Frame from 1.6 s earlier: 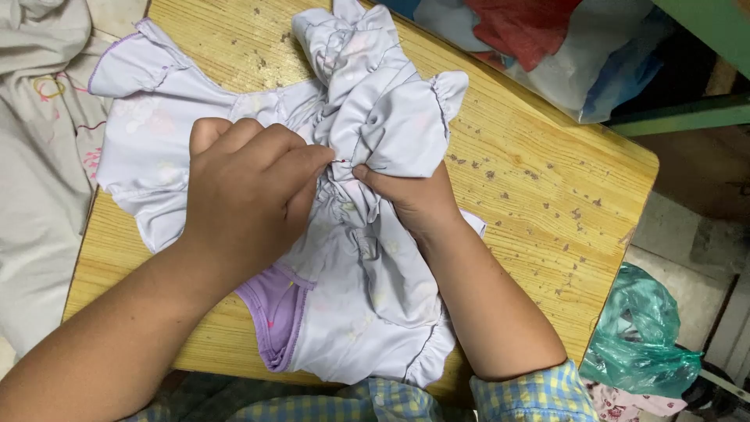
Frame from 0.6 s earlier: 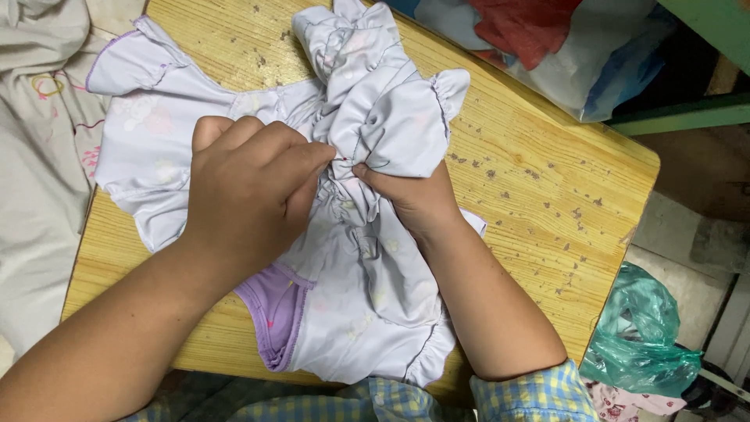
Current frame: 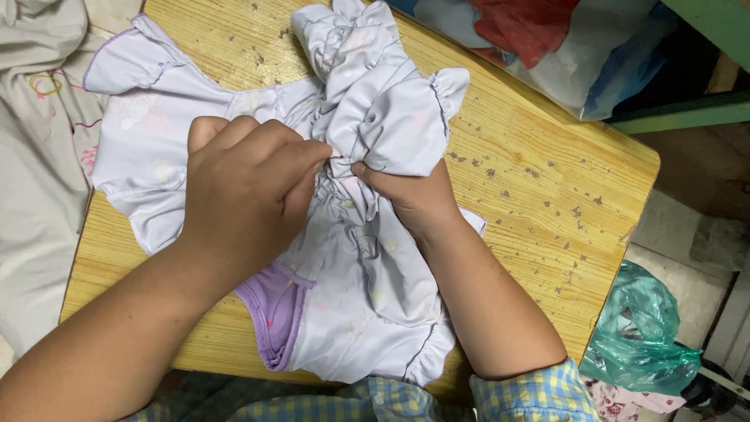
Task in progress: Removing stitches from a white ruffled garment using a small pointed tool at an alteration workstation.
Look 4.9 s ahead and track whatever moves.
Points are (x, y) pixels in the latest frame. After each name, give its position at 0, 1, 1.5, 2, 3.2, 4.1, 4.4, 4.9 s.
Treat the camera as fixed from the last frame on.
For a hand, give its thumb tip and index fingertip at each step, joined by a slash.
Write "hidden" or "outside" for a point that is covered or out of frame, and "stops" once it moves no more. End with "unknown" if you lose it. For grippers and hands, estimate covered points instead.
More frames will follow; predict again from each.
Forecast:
white ruffled garment with purple trim: (336, 195) (337, 195) (336, 196) (316, 249) (317, 285) (322, 288) (323, 288) hidden
small seam ripper: (333, 157) (333, 158) (331, 162) (264, 214) (298, 292) (303, 294) (302, 291) (302, 285)
left hand: (313, 152)/(326, 158) (318, 152)/(328, 155) (319, 153)/(334, 157) (291, 204)/(294, 199) (283, 294)/(299, 288) (282, 302)/(302, 296) (283, 311)/(298, 306) (285, 288)/(299, 287)
right hand: (347, 173)/(380, 117) (346, 173)/(384, 119) (345, 176)/(385, 122) (320, 233)/(362, 165) (320, 275)/(350, 209) (338, 273)/(355, 211) (340, 270)/(353, 210) unknown

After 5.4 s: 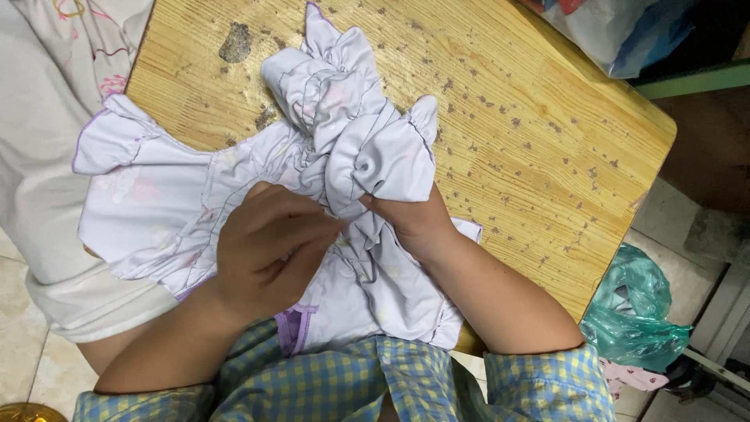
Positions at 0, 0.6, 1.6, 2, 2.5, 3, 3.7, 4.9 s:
left hand: (323, 228)/(342, 227) (312, 199)/(328, 200) (322, 213)/(337, 212) (314, 194)/(327, 195) (318, 196)/(331, 197) (315, 203)/(331, 200) (316, 198)/(332, 199) (324, 209)/(345, 201)

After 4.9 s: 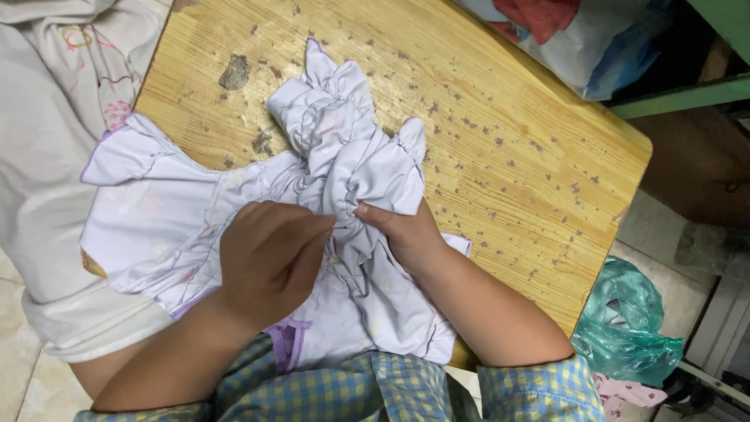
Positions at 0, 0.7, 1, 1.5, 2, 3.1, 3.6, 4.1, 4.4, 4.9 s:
small seam ripper: hidden (332, 214) (334, 218) (331, 213) (330, 210) (301, 224) (284, 237) (333, 223) (329, 217) (329, 216)
left hand: (318, 228)/(338, 220) (315, 218)/(328, 215) (319, 221)/(335, 219) (317, 220)/(333, 211) (317, 216)/(331, 205) (330, 219)/(323, 186) (322, 217)/(317, 231) (331, 226)/(331, 212) stops
right hand: (345, 207)/(371, 152) (354, 215)/(376, 161) (351, 214)/(376, 160) (349, 211)/(372, 157) (346, 210)/(375, 154) (333, 249)/(341, 190) (354, 208)/(372, 171) (355, 206)/(370, 163) (354, 206)/(371, 165) (351, 204)/(374, 157)

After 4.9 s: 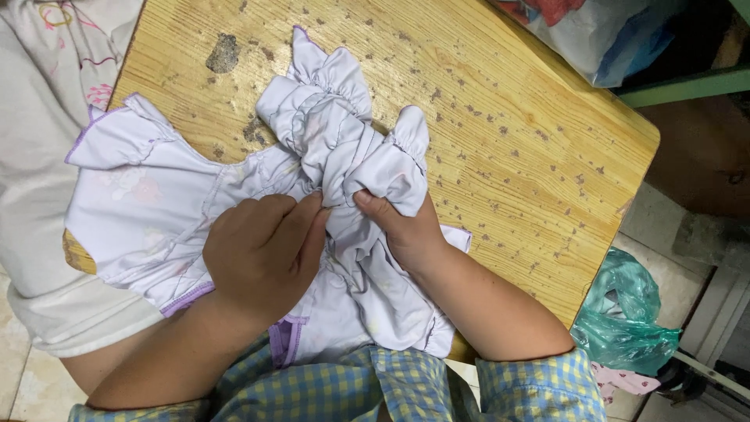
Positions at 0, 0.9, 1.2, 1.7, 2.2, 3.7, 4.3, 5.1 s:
small seam ripper: (325, 207) (332, 209) (329, 206) (331, 207) (331, 208) (265, 227) (293, 221) (332, 205)
left hand: (321, 207)/(320, 201) (321, 205)/(326, 203) (320, 205)/(322, 206) (323, 205)/(327, 203) (321, 206)/(330, 201) (306, 200)/(304, 211) (325, 210)/(311, 198) (322, 210)/(330, 205)
right hand: (348, 195)/(372, 145) (342, 197)/(370, 149) (346, 200)/(371, 150) (345, 197)/(373, 148) (345, 198)/(372, 148) (348, 208)/(350, 178) (347, 199)/(355, 159) (357, 190)/(367, 152)

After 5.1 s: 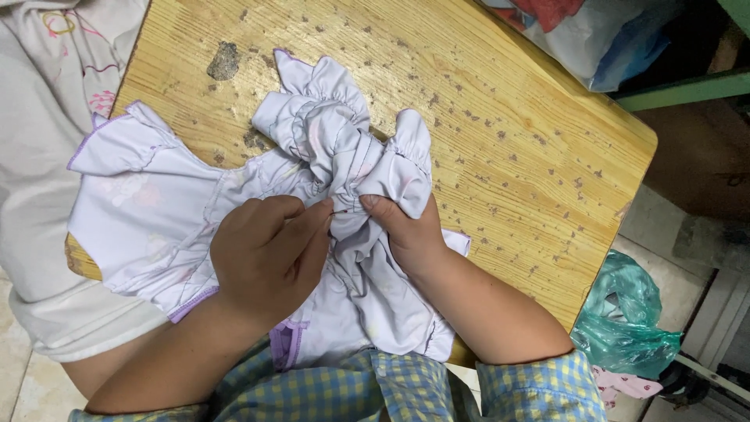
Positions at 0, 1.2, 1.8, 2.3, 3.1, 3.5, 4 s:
left hand: (323, 217)/(330, 211) (317, 209)/(337, 198) (318, 213)/(332, 204) (320, 211)/(336, 207) (318, 210)/(333, 203) (323, 217)/(340, 212) (317, 212)/(331, 206)

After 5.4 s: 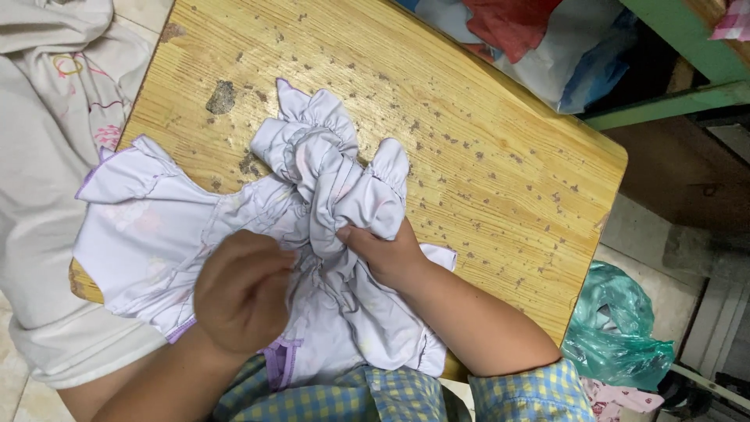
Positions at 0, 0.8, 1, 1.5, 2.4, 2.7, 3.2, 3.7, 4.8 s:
white ruffled garment with purple trim: (322, 246) (335, 245) (335, 244) (336, 241) (317, 244) (325, 229) (333, 235) (338, 240) (336, 240)
small seam ripper: (291, 268) (319, 229) (319, 227) (321, 227) (276, 251) (295, 236) (306, 211) (325, 227) (330, 226)
left hand: (273, 263)/(288, 255) (308, 234)/(325, 223) (302, 233)/(322, 222) (308, 233)/(324, 214) (301, 226)/(307, 240) (332, 229)/(320, 236) (341, 211)/(336, 203) (324, 230)/(331, 203) (317, 223)/(326, 218)
right hand: (341, 229)/(340, 202) (344, 235)/(357, 187) (343, 233)/(358, 184) (342, 224)/(363, 176) (320, 259)/(335, 196) (319, 257)/(318, 217) (338, 216)/(349, 174) (354, 213)/(355, 181) (352, 217)/(356, 186)

